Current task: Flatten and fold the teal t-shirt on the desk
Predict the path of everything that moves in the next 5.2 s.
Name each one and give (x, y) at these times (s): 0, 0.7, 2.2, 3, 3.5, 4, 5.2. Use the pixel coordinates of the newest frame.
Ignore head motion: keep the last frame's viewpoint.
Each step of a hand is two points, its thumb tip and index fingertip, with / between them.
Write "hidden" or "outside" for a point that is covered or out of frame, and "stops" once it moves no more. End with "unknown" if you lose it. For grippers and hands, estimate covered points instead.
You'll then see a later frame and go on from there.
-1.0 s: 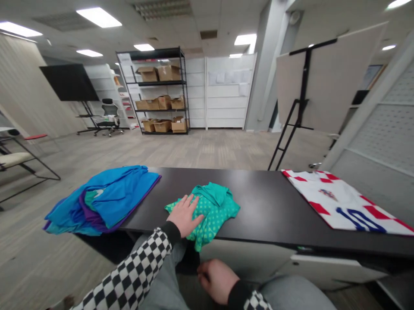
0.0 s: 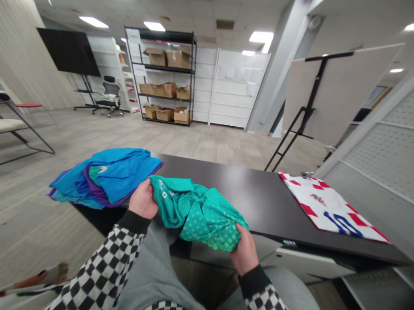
teal t-shirt: (202, 214) (202, 214) (208, 234) (211, 236) (209, 237) (208, 238) (212, 208)
left hand: (152, 179)/(157, 179) (146, 170)/(146, 170) (151, 191)/(150, 191) (114, 153)/(116, 158) unknown
right hand: (237, 220)/(231, 219) (269, 224)/(272, 213) (286, 200)/(281, 200) (353, 208)/(354, 217) unknown

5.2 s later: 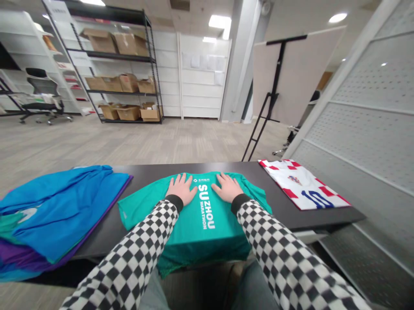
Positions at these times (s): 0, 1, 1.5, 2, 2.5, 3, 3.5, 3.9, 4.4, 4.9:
teal t-shirt: (202, 217) (201, 210) (202, 208) (196, 212) (194, 206) (197, 205) (203, 209) (200, 209) (197, 209) (195, 208)
right hand: (215, 181)/(218, 174) (210, 173)/(216, 166) (210, 172)/(216, 165) (210, 172)/(216, 165) (210, 172)/(216, 164) (229, 163)/(227, 162) (259, 182)/(253, 180) (259, 182)/(255, 178) (265, 190)/(262, 188) (267, 194)/(261, 192)

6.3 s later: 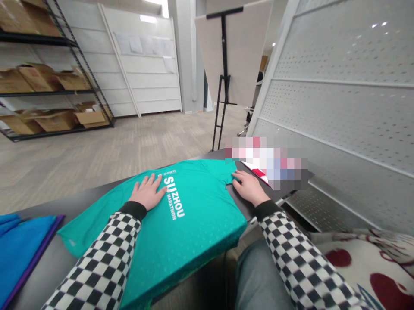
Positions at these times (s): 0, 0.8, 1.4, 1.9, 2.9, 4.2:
teal t-shirt: (171, 222) (183, 215) (193, 211) (194, 211) (194, 213) (188, 217)
left hand: (166, 186)/(161, 175) (198, 166)/(196, 161) (212, 170)/(204, 160) (211, 168)/(207, 161) (240, 172)/(235, 160) (76, 219)/(69, 228)
right hand: (234, 179)/(230, 174) (236, 178)/(230, 176) (237, 181)/(231, 179) (238, 183)/(229, 179) (260, 175)/(254, 167) (235, 180)/(230, 176)

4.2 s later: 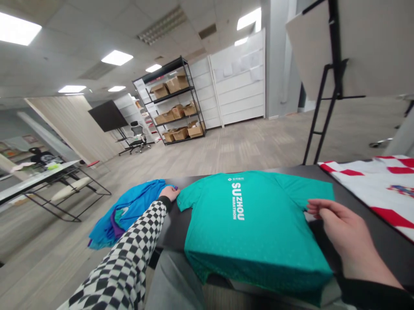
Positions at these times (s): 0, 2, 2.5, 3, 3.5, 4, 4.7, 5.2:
teal t-shirt: (245, 224) (244, 224) (246, 224) (244, 222) (244, 222) (235, 227) stops
left hand: (180, 191)/(177, 195) (200, 187)/(199, 181) (208, 185)/(205, 179) (212, 182)/(208, 175) (171, 239)/(173, 246) (186, 248)/(187, 259) (180, 246)/(179, 260) (184, 263)/(185, 265)
right hand: (317, 209)/(310, 202) (312, 209)/(303, 205) (312, 210)/(303, 204) (311, 209)/(303, 204) (308, 209)/(301, 204) (287, 217)/(288, 217) (290, 218)/(288, 216) (293, 217)/(288, 217)

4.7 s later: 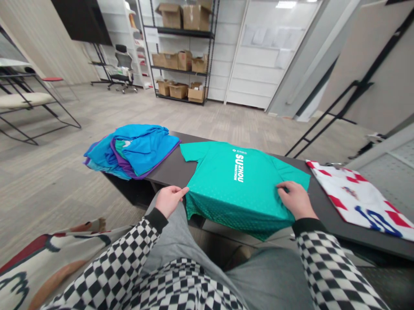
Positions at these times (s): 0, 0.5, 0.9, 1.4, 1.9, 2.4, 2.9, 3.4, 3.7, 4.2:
teal t-shirt: (237, 185) (236, 184) (232, 184) (240, 186) (240, 186) (240, 186) (245, 188) (243, 187) (244, 188) (248, 194)
left hand: (189, 187)/(183, 197) (188, 200)/(184, 202) unknown
right hand: (279, 189)/(276, 188) (280, 189)/(275, 188) (291, 196)/(283, 191) (291, 203)/(285, 196) (290, 207)/(285, 200) (210, 254)/(204, 253) (205, 252)/(202, 248) (200, 219)/(201, 220) (203, 219)/(203, 219) (207, 229)/(207, 229)

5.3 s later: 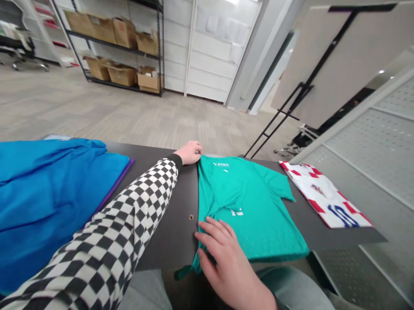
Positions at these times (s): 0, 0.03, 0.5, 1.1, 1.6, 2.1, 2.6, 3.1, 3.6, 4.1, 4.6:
left hand: (197, 155)/(201, 158) (197, 154)/(200, 157) (201, 154)/(202, 158) (200, 148)/(200, 151) (208, 154)/(201, 156) (202, 162)/(203, 161) (198, 172)/(201, 162) (213, 188)/(214, 172) stops
right hand: (203, 250)/(191, 236) (203, 251)/(191, 236) (200, 260)/(188, 237) (198, 264)/(190, 237) (198, 267)/(189, 238) (214, 233)/(209, 209) (229, 195)/(229, 183) (230, 201)/(224, 194) (192, 274)/(192, 266) (205, 263)/(206, 255) (223, 279)/(224, 267)

